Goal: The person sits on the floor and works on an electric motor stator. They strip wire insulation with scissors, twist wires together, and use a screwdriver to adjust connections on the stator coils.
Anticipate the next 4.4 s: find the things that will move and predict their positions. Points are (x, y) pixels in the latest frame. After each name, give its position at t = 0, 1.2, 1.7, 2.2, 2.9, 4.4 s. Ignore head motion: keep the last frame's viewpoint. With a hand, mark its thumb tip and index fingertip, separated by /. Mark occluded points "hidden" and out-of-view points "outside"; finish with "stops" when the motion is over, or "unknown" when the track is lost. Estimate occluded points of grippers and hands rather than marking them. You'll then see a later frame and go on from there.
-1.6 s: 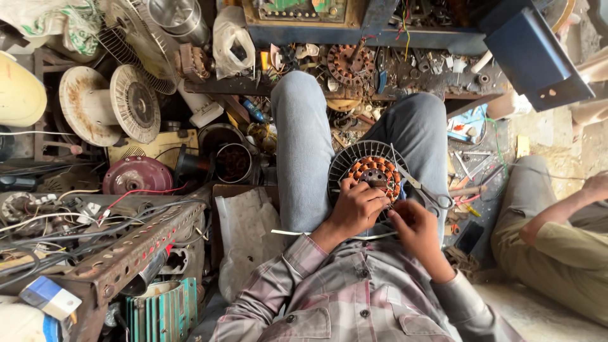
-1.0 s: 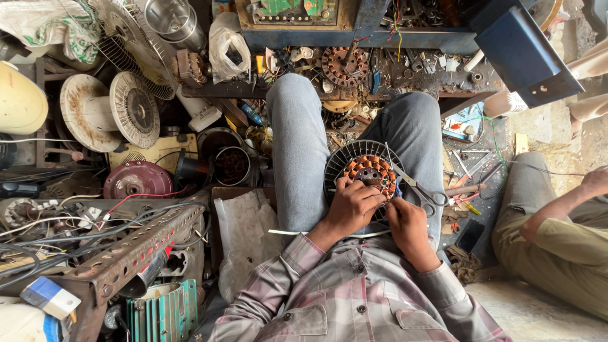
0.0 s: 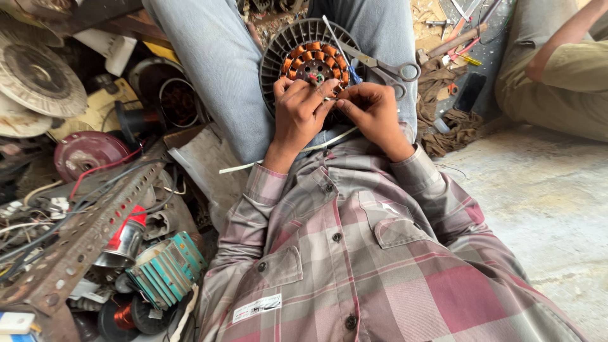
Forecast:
short white insulation sleeve: (330, 99) (327, 94) (322, 93) (317, 93) (320, 99) (284, 97)
left hand: (332, 99)/(335, 85) (321, 98)/(325, 92) (314, 90)/(304, 84) (317, 82)/(311, 75) (310, 102)/(301, 90) (284, 99)/(277, 91)
right hand: (340, 100)/(343, 98) (334, 100)/(336, 96) (321, 102)/(327, 93) (319, 101)/(325, 98) (325, 107)/(329, 96) (343, 91)/(338, 82)

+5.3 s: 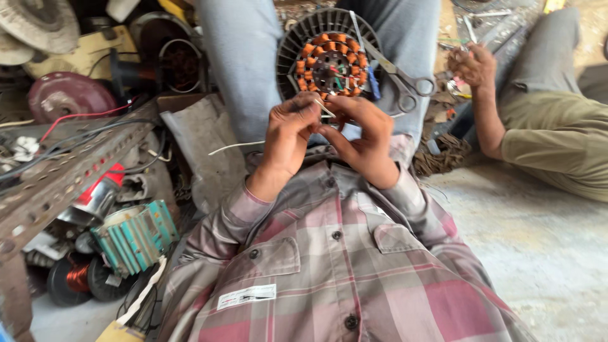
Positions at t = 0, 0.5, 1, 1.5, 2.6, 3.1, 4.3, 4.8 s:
copper-wound motor stator: (332, 68) (336, 71) (336, 69) (337, 64) (334, 56) (334, 55) (334, 57) (336, 60)
short white insulation sleeve: (325, 108) (376, 102) (370, 96) hidden hidden hidden hidden hidden
left hand: (312, 108)/(315, 101) (343, 97)/(347, 85) (342, 92)/(348, 86) (342, 88)/(348, 79) (345, 63)/(346, 42) (344, 61)/(350, 40) (347, 77)/(362, 57) (349, 78)/(355, 69)
right hand: (327, 125)/(336, 104) (372, 104)/(374, 98) (361, 96)/(363, 93) (356, 92)/(358, 86) (351, 66)/(354, 64) (350, 71)/(355, 61) (354, 75)/(355, 73) (359, 77)/(357, 80)

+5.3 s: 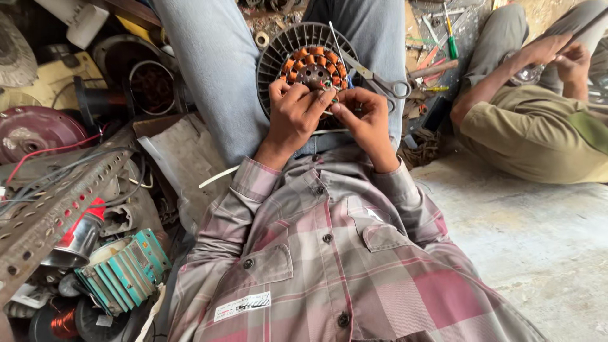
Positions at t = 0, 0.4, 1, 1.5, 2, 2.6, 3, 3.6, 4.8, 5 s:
left hand: (326, 97)/(334, 87) (328, 102)/(332, 96) (320, 104)/(319, 98) (325, 104)/(324, 99) (325, 101)/(325, 96) (331, 101)/(334, 95) stops
right hand: (335, 106)/(336, 102) (344, 103)/(347, 104) (325, 95)/(330, 87) (336, 103)/(338, 97) (339, 98)/(341, 94) (346, 106)/(343, 104) (348, 96)/(344, 94) (344, 89)/(347, 90) (339, 106)/(343, 102) (336, 108)/(338, 105)

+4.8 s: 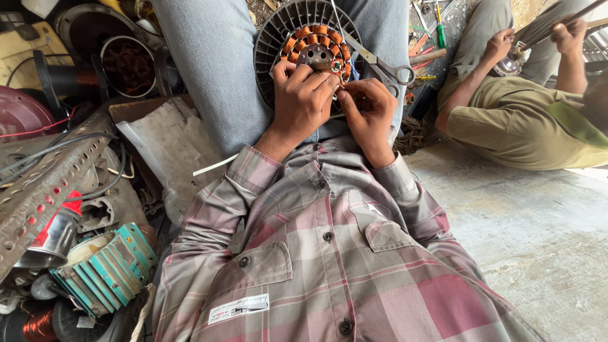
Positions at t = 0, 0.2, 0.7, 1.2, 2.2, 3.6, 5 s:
right hand: (343, 93)/(347, 89) (340, 95)/(343, 92) (348, 75)/(351, 74) (347, 90)/(345, 83) (341, 86)/(339, 93) (338, 90)/(335, 97) (341, 85)/(340, 94)

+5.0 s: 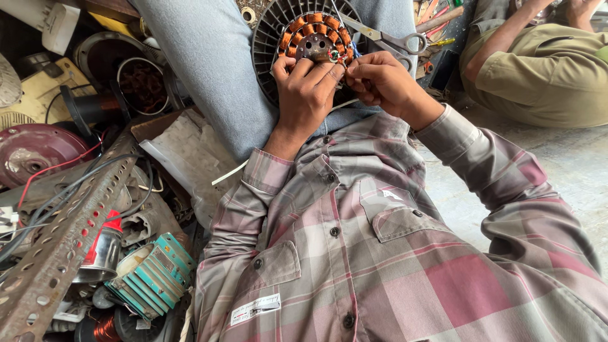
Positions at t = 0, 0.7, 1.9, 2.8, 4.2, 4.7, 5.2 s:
left hand: (335, 72)/(341, 65) (334, 74)/(339, 66) (332, 76)/(337, 68) (330, 71)/(335, 57) (334, 57)/(334, 51) (333, 71)/(349, 43) (332, 75)/(350, 46)
right hand: (349, 67)/(350, 77) (347, 75)/(351, 78) (347, 82)/(352, 82) (349, 61)/(349, 65) (346, 50)/(351, 49) (345, 71)/(345, 64) (342, 75)/(347, 72)

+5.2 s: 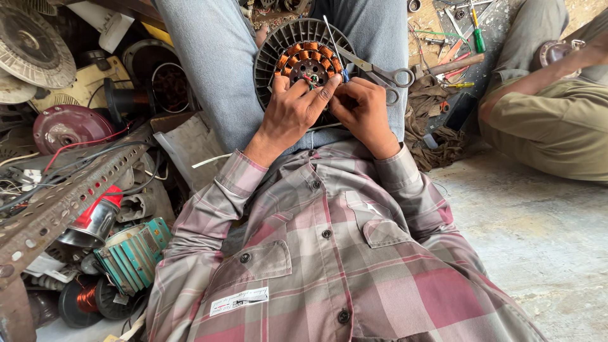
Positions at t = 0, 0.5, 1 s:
left hand: (322, 97)/(338, 72) (323, 95)/(339, 74) (314, 90)/(308, 48)
right hand: (334, 98)/(338, 96) (333, 99)/(333, 92) (320, 93)/(322, 86)

